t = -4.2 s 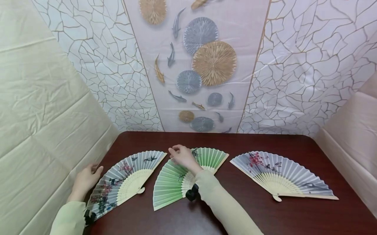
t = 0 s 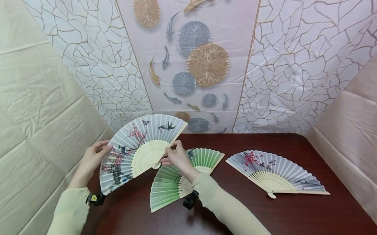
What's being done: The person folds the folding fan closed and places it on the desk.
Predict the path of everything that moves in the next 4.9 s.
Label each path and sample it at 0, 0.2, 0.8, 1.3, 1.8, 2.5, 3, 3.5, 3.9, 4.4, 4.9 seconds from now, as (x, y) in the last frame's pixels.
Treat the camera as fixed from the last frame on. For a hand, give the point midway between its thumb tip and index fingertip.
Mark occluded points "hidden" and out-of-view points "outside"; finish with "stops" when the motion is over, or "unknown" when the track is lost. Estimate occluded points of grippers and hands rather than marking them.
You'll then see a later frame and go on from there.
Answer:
white folding fan with birds and blossoms: (140, 148) (141, 144) (158, 124) (175, 111) (186, 105) (189, 106) (193, 108) (195, 111) (194, 114) (194, 117) (194, 121)
left hand: (117, 143) (117, 137) (126, 129) (135, 125) (151, 127) (164, 129) (172, 127) (174, 129) (175, 132) (175, 134) (180, 135)
right hand: (172, 147) (175, 143) (191, 131) (206, 125) (215, 124) (217, 127) (220, 128) (220, 129) (219, 131) (217, 132) (216, 134)

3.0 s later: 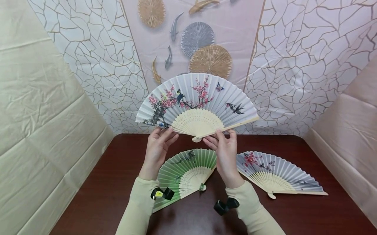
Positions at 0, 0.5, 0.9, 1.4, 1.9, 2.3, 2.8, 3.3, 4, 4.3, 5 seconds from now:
white folding fan with birds and blossoms: (197, 108) (198, 111) (197, 115) (197, 117) (197, 121) (196, 125) (195, 127) (193, 130) (194, 134) (194, 135) (195, 137)
left hand: (175, 127) (177, 129) (178, 132) (178, 134) (183, 135) (184, 136) (184, 136) (185, 137) (189, 139) (190, 139) (193, 138)
right hand: (224, 129) (223, 130) (222, 132) (220, 133) (219, 134) (217, 134) (214, 136) (210, 139) (207, 141) stops

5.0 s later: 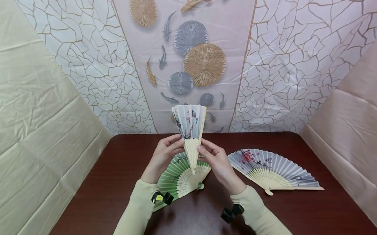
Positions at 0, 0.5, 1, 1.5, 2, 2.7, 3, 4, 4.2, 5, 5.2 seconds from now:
white folding fan with birds and blossoms: (191, 136) (190, 138) (190, 139) (191, 140) (192, 141) (191, 143) (191, 142) (191, 144) (191, 144) (185, 142) (180, 139)
left hand: (189, 138) (190, 139) (190, 139) (191, 140) (193, 141) (193, 142) (193, 142) (194, 145) (194, 145) (189, 143) (184, 139)
right hand: (202, 142) (199, 144) (198, 145) (198, 146) (198, 148) (197, 149) (197, 149) (197, 149) (196, 150) (192, 153) (188, 155)

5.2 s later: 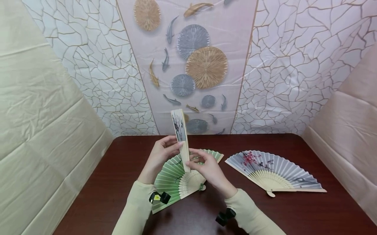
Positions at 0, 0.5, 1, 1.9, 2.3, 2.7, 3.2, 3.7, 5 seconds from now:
white folding fan with birds and blossoms: (182, 140) (167, 134) (148, 135) (134, 151) (135, 157) (136, 160) (135, 164) (135, 168) (135, 169)
left hand: (186, 140) (170, 134) (151, 133) (135, 145) (137, 152) (138, 156) (137, 159) (138, 162) unknown
right hand: (190, 155) (176, 155) (157, 156) (142, 168) (143, 174) (143, 177) (142, 180) (141, 181) (150, 177)

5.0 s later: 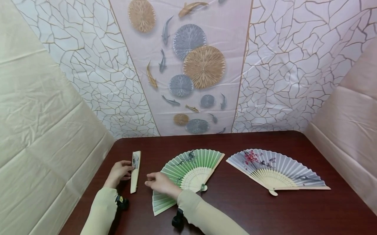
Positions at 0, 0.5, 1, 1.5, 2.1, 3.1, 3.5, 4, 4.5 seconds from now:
green folding fan: (187, 174) (187, 174) (187, 174) (187, 174) (187, 174) (187, 174) (187, 174) (189, 169) (191, 160)
right hand: (150, 178) (168, 163) (190, 155) (212, 155) (223, 161) (216, 168) (215, 170) (217, 163) (219, 156)

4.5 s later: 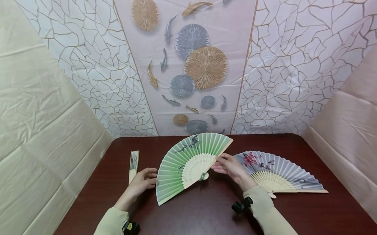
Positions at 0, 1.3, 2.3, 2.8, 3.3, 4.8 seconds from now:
green folding fan: (191, 161) (201, 125) (203, 112) (201, 114) (200, 118) (198, 132)
left hand: (162, 174) (160, 140) (172, 131) (173, 132) (173, 133) (178, 140)
right hand: (219, 157) (232, 135) (233, 130) (231, 132) (228, 132) (220, 140)

